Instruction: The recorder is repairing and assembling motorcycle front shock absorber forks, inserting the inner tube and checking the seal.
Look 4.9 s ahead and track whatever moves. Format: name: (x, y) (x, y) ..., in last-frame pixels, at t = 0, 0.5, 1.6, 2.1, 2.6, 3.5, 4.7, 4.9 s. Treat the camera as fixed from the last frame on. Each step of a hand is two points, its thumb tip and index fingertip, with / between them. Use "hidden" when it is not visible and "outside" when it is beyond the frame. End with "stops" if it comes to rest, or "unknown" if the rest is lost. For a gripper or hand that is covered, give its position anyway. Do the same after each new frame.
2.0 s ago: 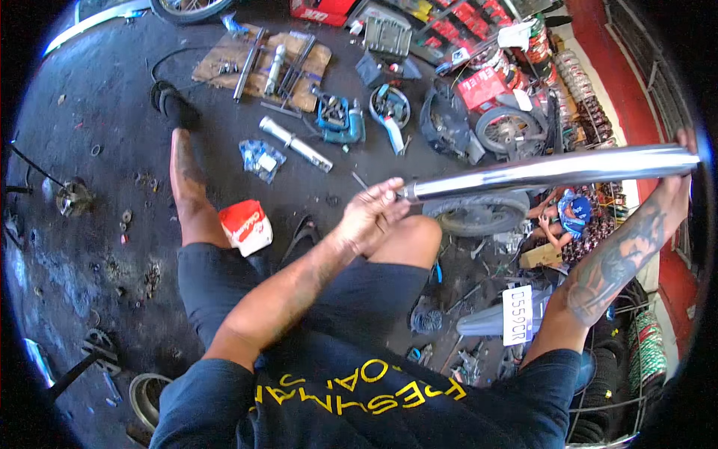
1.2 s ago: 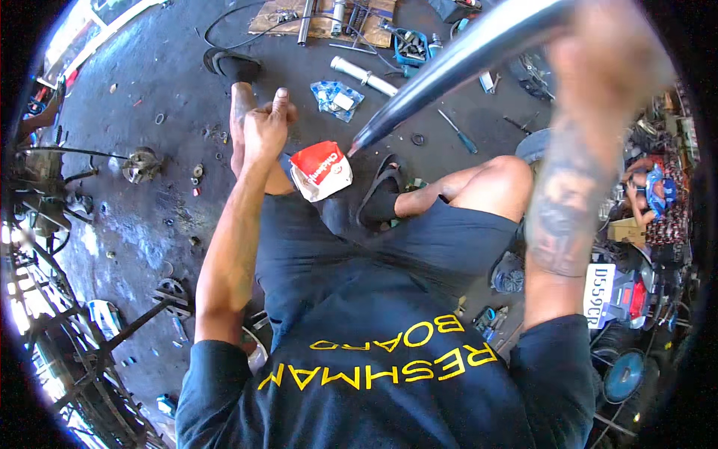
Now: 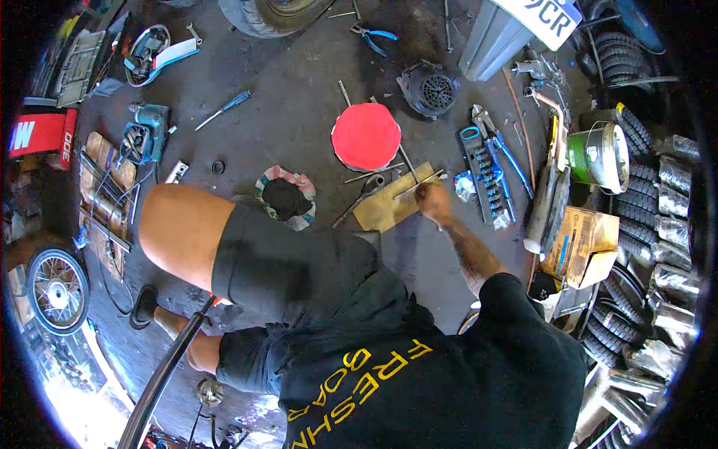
chrome inner fork tube: (167, 389) (165, 393) hidden (93, 419) (68, 209) (170, 156) (134, 172) (139, 148)
silver outer fork leg: (176, 173) (176, 173) (176, 173) (176, 173) (176, 173) (175, 198) (189, 309) (191, 294)
red cloth: (366, 136) (347, 108) (178, 228) (393, 126) stops
right hand: (415, 192)/(416, 190) (371, 106)/(369, 107) (185, 244)/(172, 223) (281, 79)/(276, 50) (39, 201)/(43, 184) (64, 84)/(86, 69) (50, 75)/(60, 90) (75, 39)/(83, 51)

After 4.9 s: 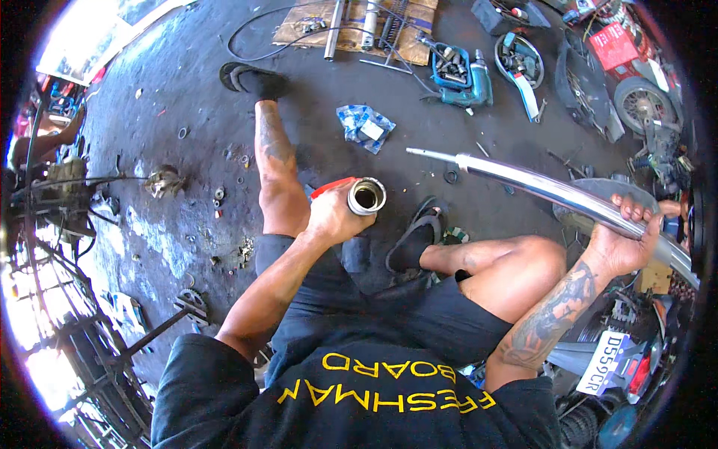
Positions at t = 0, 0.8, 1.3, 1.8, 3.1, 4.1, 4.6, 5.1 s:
chrome inner fork tube: (555, 190) (563, 219) (569, 237) (571, 239) (542, 243) (542, 238) (543, 232) (551, 232)
black rubber seal ring: (451, 176) (451, 176) (451, 176) hidden (427, 198) (430, 192) (418, 180) (358, 174)
left hand: (372, 213)/(365, 192) (376, 199)/(363, 184) (424, 187)/(428, 176) (443, 183)/(450, 177) (388, 200)/(424, 166) (404, 207)/(423, 156) (390, 191)/(409, 169) (346, 170)/(359, 152)
right hand: (656, 217)/(647, 219) (651, 248)/(642, 245) (655, 271)/(646, 256) (657, 265)/(648, 268) (664, 322)/(663, 297) (661, 287)/(654, 286) (656, 295)/(652, 287) (663, 282)/(658, 271)

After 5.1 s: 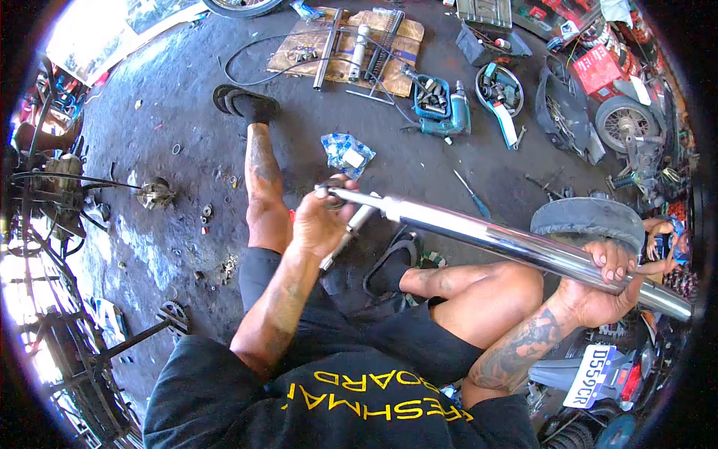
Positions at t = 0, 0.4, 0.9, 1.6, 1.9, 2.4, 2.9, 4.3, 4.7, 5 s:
chrome inner fork tube: (516, 245) (521, 245) (509, 98) (351, 54) (341, 57) (364, 88) (295, 148) (339, 193) (355, 175) (362, 158)
black rubber seal ring: (332, 193) (283, 184) outside hidden hidden hidden hidden (335, 181) (361, 160) (366, 141)
left hand: (323, 191)/(337, 175) (264, 180)/(281, 172) outside unknown
right hand: (639, 280)/(633, 271) (629, 265)/(617, 255) (452, 200)/(464, 149) (340, 215)/(400, 127) (335, 222)/(387, 133) (341, 215)/(353, 155) (251, 195)/(256, 163) (355, 205)/(338, 168) (367, 182)/(360, 139) (370, 163)/(361, 122)

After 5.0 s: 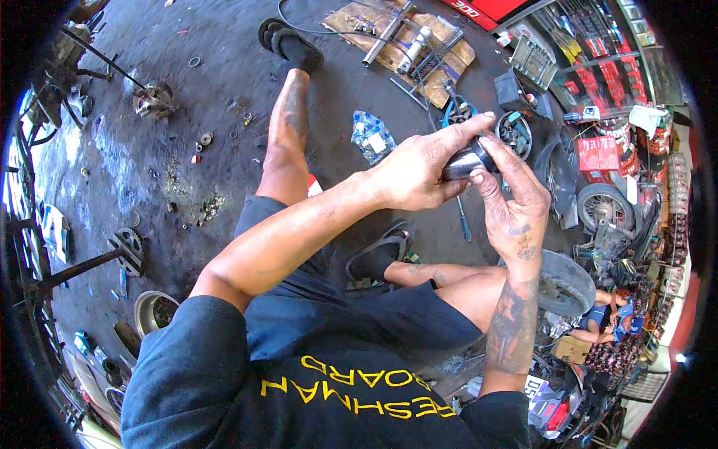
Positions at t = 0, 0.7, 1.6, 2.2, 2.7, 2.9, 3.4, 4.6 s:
chrome inner fork tube: (462, 163) (448, 137) (432, 108) (416, 114) (378, 135) (371, 149) (423, 212) (540, 284)
black rubber seal ring: (485, 155) (463, 131) (437, 101) (408, 115) (348, 172) (330, 185) (332, 203) (525, 277)
left hand: (461, 180)/(482, 115) (451, 155)/(466, 104) (442, 131)/(449, 77) (421, 140)/(414, 88) (344, 178)/(344, 154) (328, 196)/(331, 171) (326, 211)/(334, 184) (400, 228)/(402, 219)
right hand: (475, 171)/(485, 137) (464, 144)/(473, 117) (436, 120)/(452, 94) (425, 126)/(439, 97) (350, 178)/(353, 154) (335, 196)/(339, 175) (363, 199)/(371, 186) (624, 319)/(613, 310)

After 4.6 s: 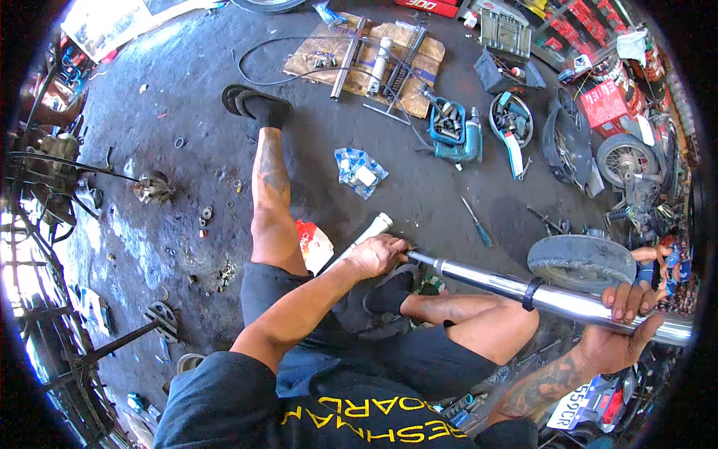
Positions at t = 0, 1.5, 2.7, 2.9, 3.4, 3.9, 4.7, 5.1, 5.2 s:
chrome inner fork tube: (550, 299) hidden (521, 316) (516, 317) (524, 299) (514, 297) (510, 366) stops
silver outer fork leg: (365, 236) (365, 236) (365, 236) (365, 236) (365, 236) (371, 230) (378, 273) (385, 290) (387, 293)
black rubber seal ring: (531, 294) hidden (585, 342) (563, 334) (563, 315) (554, 319) (574, 395) (554, 389) (549, 383)
small metal damper rod cap: hidden hidden (321, 279) (326, 279) (379, 243) (401, 223) (376, 281) hidden hidden
left hand: (403, 258)/(404, 249) (338, 79)/(339, 73) (352, 301)/(359, 277) (355, 300)/(356, 282) (397, 254)/(400, 245) (377, 245)/(360, 225) (384, 283)/(387, 262) (383, 294)/(391, 276) (383, 301)/(392, 280)

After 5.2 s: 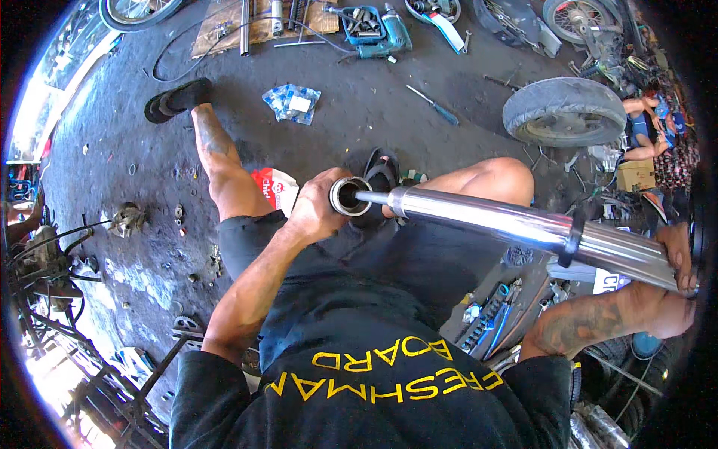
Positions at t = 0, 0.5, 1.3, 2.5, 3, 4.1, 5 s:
chrome inner fork tube: (522, 226) (512, 222) (403, 201) (271, 233) (200, 276) (331, 244) (458, 207)
silver outer fork leg: (349, 196) (350, 204) (336, 202) (321, 201) (328, 210) (333, 206) (317, 218)
black rubber seal ring: (572, 240) (485, 217) (308, 217) (230, 273) (207, 315) (292, 249) (477, 204)
left hand: (350, 207)/(350, 182) (355, 214)/(355, 187) (345, 213)/(343, 190) (341, 206)/(323, 181) (343, 217)/(331, 190) (345, 217)/(336, 190) (331, 233)/(316, 217)

